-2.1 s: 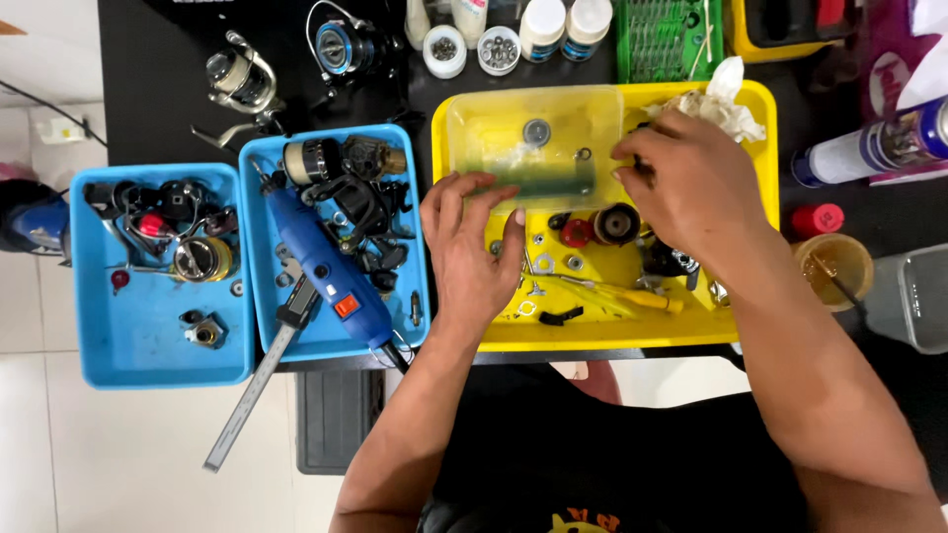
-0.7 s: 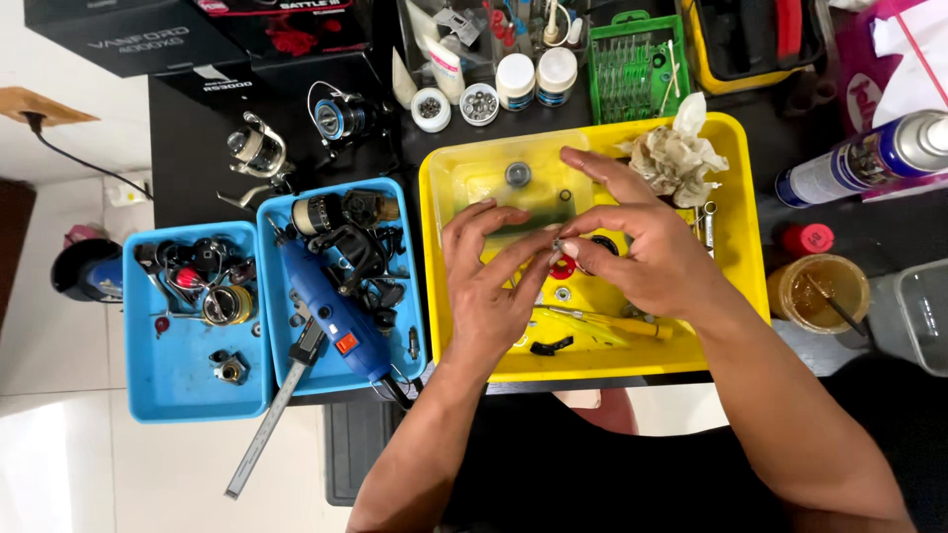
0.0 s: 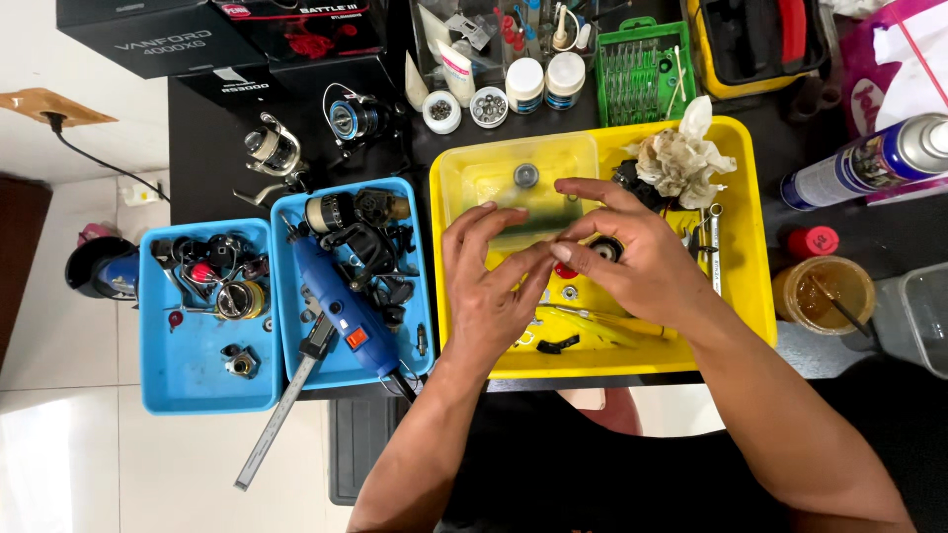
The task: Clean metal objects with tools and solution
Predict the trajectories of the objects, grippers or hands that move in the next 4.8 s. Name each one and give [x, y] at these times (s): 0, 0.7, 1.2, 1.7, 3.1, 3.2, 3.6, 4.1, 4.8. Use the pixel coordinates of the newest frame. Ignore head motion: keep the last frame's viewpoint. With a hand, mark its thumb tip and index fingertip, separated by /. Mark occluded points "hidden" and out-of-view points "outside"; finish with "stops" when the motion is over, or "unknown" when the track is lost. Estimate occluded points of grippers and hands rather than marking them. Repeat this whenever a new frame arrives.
small metal ball bearing: [552, 244] [553, 231] [563, 224] [575, 223] [522, 206] [521, 209] [522, 211] [523, 209] [523, 201]
yellow-handled craft knife: [612, 320] [612, 320] [612, 320] [612, 320] [598, 317] [598, 319] [603, 315] [578, 234] [574, 237]
left hand: [556, 249]/[557, 243] [554, 237]/[551, 226] [565, 230]/[560, 214] [575, 230]/[573, 216] [523, 215]/[521, 200] [522, 215]/[520, 202] [523, 218]/[522, 205] [528, 217]/[520, 202] [526, 210]/[518, 197]
right hand: [561, 245]/[562, 248] [567, 237]/[565, 226] [569, 237]/[568, 220] [571, 233]/[577, 224] [614, 310]/[615, 317] [616, 311]/[615, 320] [617, 323]/[617, 317] [589, 253]/[605, 231] [577, 250]/[591, 234]

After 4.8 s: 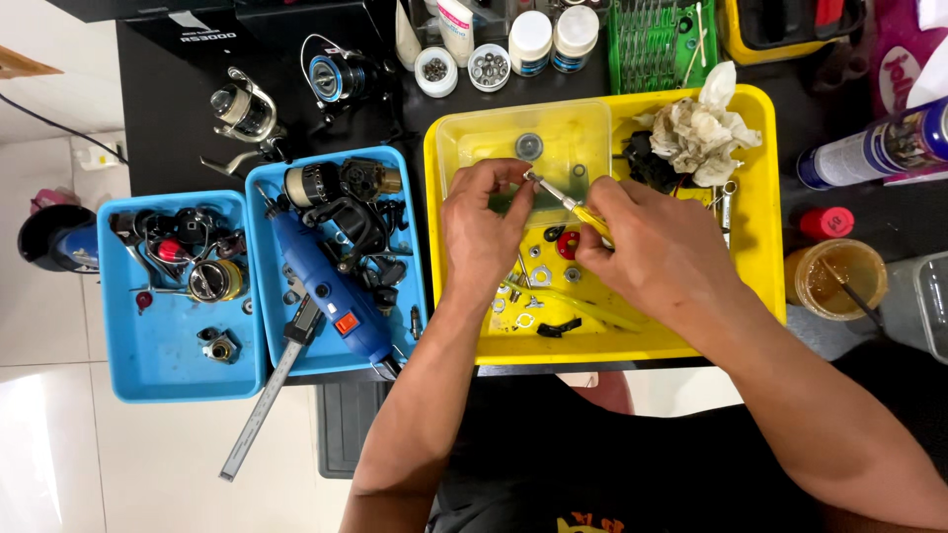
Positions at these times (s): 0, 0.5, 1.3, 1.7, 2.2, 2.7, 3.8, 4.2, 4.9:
yellow-handled craft knife: [587, 218] [581, 214] [619, 274] [624, 297] [627, 287] [615, 212] [597, 203] [640, 210] [638, 304]
left hand: [531, 186]/[524, 171] [527, 184]/[524, 167] [536, 184]/[528, 162] [547, 179]/[544, 156] [520, 176]/[524, 151] [547, 188]/[543, 167] [546, 186]/[546, 162] [535, 177]/[535, 154] [535, 181]/[528, 171]
right hand: [587, 230]/[603, 213] [584, 228]/[596, 209] [622, 292]/[634, 276] [631, 316]/[639, 300] [633, 307]/[639, 281] [627, 227]/[628, 210] [608, 217]/[619, 218] [655, 226]/[659, 209] [648, 320]/[651, 301]

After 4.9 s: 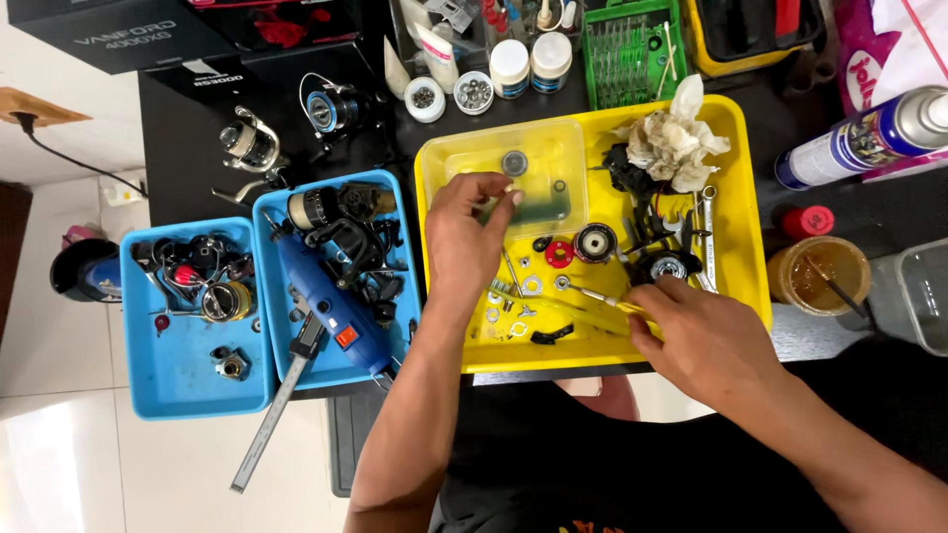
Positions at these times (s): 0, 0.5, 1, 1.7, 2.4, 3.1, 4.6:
right hand: [634, 321]/[636, 303] [633, 308]/[638, 296] [630, 312]/[633, 307] [622, 311]/[628, 299] [620, 310]/[625, 300] [620, 306]/[625, 303] [537, 211]/[541, 180]

